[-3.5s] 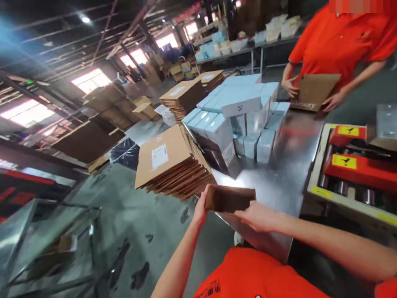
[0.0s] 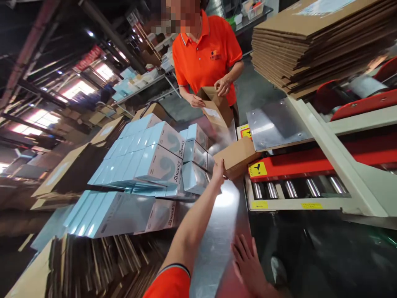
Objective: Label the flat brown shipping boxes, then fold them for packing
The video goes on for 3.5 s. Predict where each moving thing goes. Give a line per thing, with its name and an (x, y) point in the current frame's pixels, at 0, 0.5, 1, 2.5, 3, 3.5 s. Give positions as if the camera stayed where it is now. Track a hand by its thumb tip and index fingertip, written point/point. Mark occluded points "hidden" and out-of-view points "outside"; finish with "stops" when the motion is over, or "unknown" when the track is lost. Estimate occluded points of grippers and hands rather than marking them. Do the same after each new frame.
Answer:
brown cardboard shipping box: (28, 277) (28, 277) (37, 294) (207, 268) (184, 270) outside
left hand: (222, 157)/(223, 158) (185, 238)/(181, 207) outside unknown
right hand: (239, 259)/(230, 245) (227, 249)/(223, 233) outside (197, 243)/(202, 224) outside/(178, 264) (190, 276)/(206, 285)

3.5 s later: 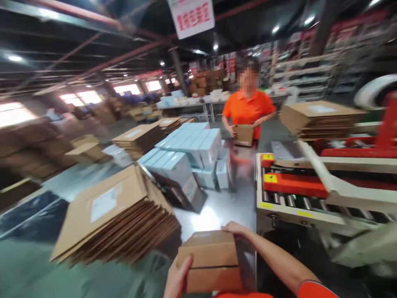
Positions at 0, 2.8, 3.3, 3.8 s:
brown cardboard shipping box: (210, 261) (221, 230) (218, 221) (237, 179)
right hand: (216, 220)/(225, 230) (230, 234)/(233, 215) (240, 203)/(238, 202) (239, 236)/(238, 223)

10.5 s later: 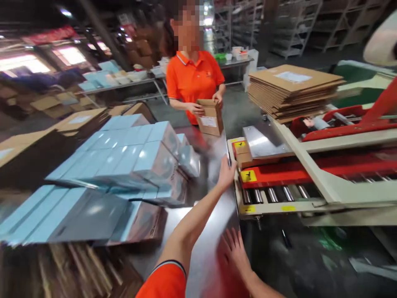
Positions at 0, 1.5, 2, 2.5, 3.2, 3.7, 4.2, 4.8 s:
brown cardboard shipping box: hidden hidden hidden (172, 290) outside (182, 291) (181, 278) (183, 272)
light blue product box: (141, 224) (141, 224) (141, 224) (141, 224) (134, 211) (155, 242) (180, 281) hidden
right hand: (228, 252)/(221, 237) (182, 263)/(177, 235) (197, 266)/(196, 265) (171, 260)/(170, 263) (127, 230)/(117, 228) (159, 279)/(161, 231) (187, 262)/(181, 236) (196, 256)/(190, 244)

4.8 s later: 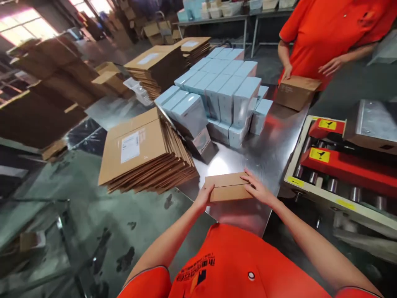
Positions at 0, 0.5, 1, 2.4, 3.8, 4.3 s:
brown cardboard shipping box: (228, 189) (251, 159) (269, 148) (351, 143) hidden hidden
brown cardboard shipping box: (131, 147) (131, 147) (131, 147) hidden (216, 187) (225, 193)
left hand: (213, 182)/(213, 183) (240, 154)/(237, 157) (261, 141)/(254, 147) (326, 135)/(320, 141) (184, 183)/(194, 172) (205, 184)/(202, 182)
right hand: (247, 184)/(243, 176) (255, 197)/(256, 187) (253, 199)/(255, 189) (257, 201)/(256, 189) (228, 181)/(232, 155) (245, 168)/(237, 176)

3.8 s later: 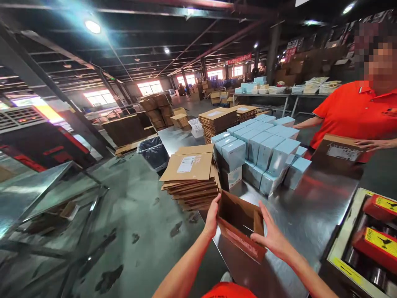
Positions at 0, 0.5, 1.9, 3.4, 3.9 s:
brown cardboard shipping box: (241, 225) (247, 239) (250, 247) (265, 219) (297, 207)
light blue product box: (234, 154) (234, 154) (266, 225) hidden hidden
left hand: (217, 207)/(224, 202) (231, 218)/(226, 216) (225, 208)/(231, 203) (248, 208)/(250, 211) (284, 194)/(282, 202)
right hand: (254, 223)/(262, 199) (273, 217)/(263, 225) (282, 235)/(285, 215) (281, 252)/(284, 244) (277, 263)/(279, 250)

